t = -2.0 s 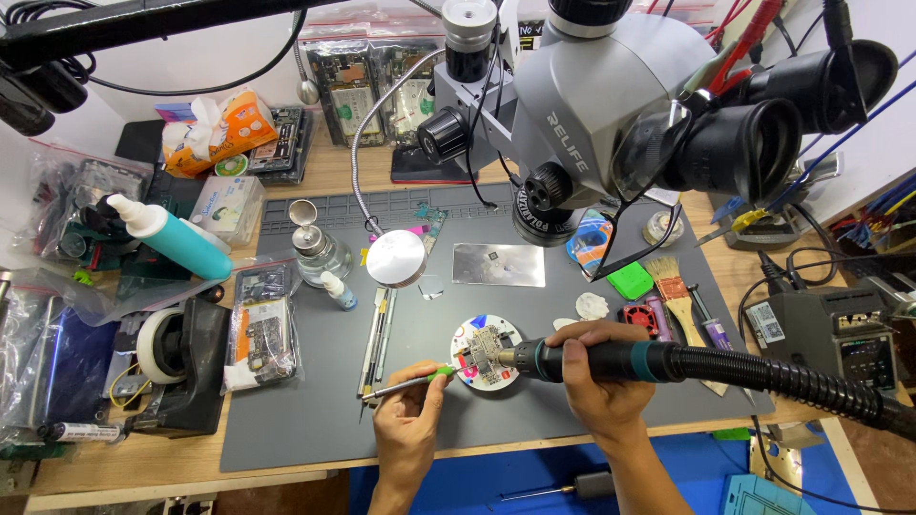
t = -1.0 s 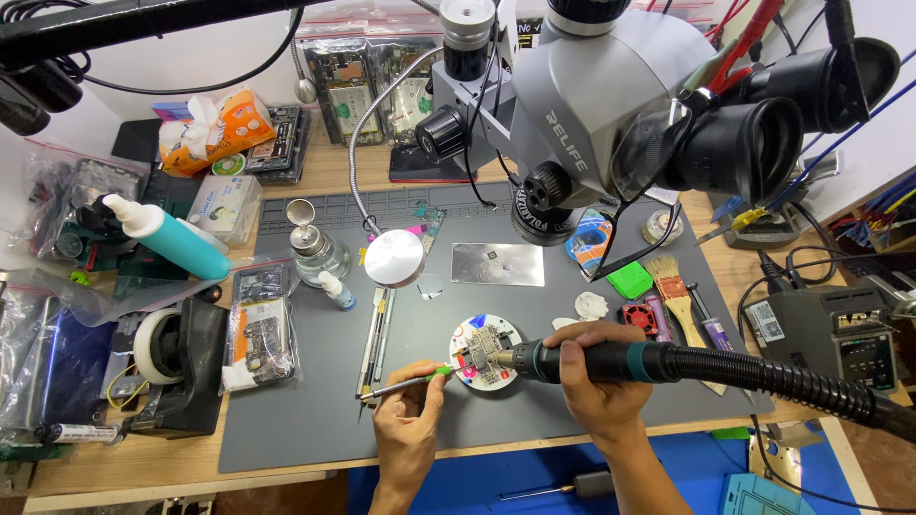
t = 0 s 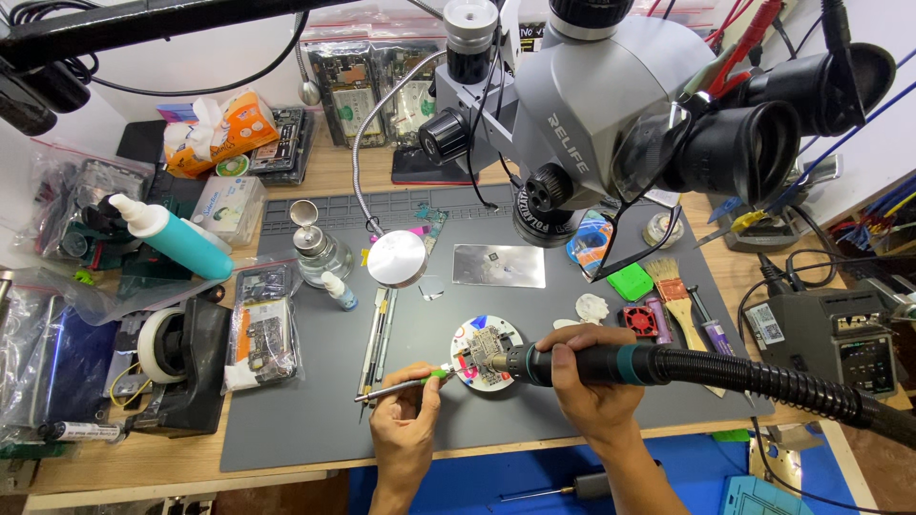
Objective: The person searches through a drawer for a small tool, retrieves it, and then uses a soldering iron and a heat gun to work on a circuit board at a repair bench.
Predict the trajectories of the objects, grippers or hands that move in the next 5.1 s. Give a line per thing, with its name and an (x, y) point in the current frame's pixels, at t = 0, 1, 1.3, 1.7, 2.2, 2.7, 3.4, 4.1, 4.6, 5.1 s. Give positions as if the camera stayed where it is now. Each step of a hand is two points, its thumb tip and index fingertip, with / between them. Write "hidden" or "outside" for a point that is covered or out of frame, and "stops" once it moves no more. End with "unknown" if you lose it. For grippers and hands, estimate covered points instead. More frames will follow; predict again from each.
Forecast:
right hand: (558, 348)/(579, 343) (569, 346)/(591, 341) (567, 344)/(587, 340) (566, 344)/(586, 339) (556, 346)/(576, 341) (557, 347)/(576, 343) (576, 348)/(599, 343) (573, 347)/(595, 343) (567, 350)/(586, 345) (559, 349)/(580, 344)

